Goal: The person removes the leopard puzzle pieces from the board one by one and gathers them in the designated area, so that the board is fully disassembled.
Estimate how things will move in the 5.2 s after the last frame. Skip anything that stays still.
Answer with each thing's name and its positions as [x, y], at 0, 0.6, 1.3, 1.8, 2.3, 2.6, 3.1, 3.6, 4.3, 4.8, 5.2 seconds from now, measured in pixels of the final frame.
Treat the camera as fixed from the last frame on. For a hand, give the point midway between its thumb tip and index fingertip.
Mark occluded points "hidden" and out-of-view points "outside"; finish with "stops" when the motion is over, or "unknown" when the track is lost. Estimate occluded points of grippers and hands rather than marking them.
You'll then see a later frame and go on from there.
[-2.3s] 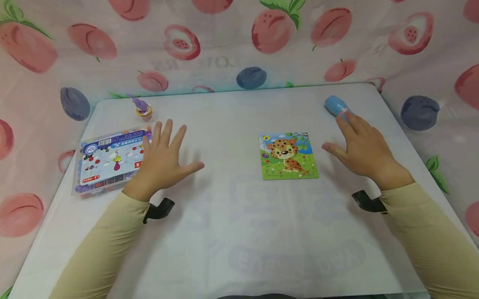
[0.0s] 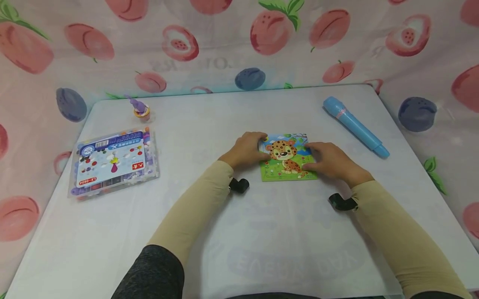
jigsaw corner piece with sky and leopard ear: [269, 144] [269, 144] [270, 144] [270, 144] [269, 143] [269, 143] [265, 141] [233, 141] [193, 143] [186, 144] [185, 143]
right hand: [304, 156] [306, 155] [294, 154] [288, 153] unknown

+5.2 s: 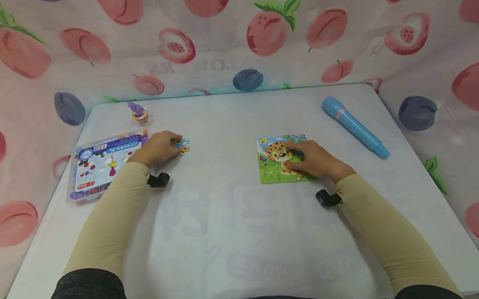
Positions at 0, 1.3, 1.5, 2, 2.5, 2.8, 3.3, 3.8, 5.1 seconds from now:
left hand: [184, 145] [183, 142] [181, 142] [182, 138] [202, 137] [231, 144] [269, 148] [281, 147] [285, 146]
right hand: [287, 156] [287, 155] [287, 155] [287, 156] [289, 156] [297, 156] stops

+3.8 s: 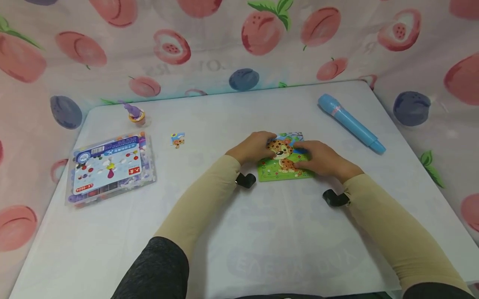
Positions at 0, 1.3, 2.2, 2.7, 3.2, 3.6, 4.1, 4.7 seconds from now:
jigsaw piece with spotted leopard forehead: [280, 141] [282, 141] [282, 141] [280, 140] [266, 137] [245, 134] [222, 134] [210, 136]
left hand: [278, 145] [282, 144] [281, 142] [279, 140] [265, 135] [244, 133] [221, 133] [208, 135]

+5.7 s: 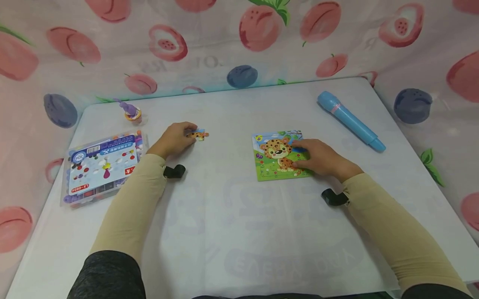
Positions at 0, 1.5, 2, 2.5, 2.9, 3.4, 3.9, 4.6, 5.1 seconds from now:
left hand: [198, 134] [221, 132] [250, 136] [272, 140] [283, 140] [287, 142] stops

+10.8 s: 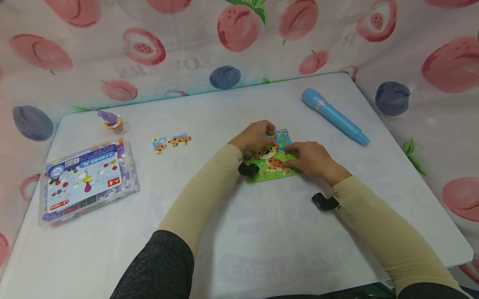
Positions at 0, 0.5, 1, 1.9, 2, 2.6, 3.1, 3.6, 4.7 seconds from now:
jigsaw corner piece with sky and green tree: [282, 138] [281, 137] [281, 137] [249, 131] [242, 132] [215, 135] [208, 136] [204, 136] [202, 136]
left hand: [275, 136] [278, 135] [279, 138] [248, 128] [240, 129] [213, 132] [206, 133] stops

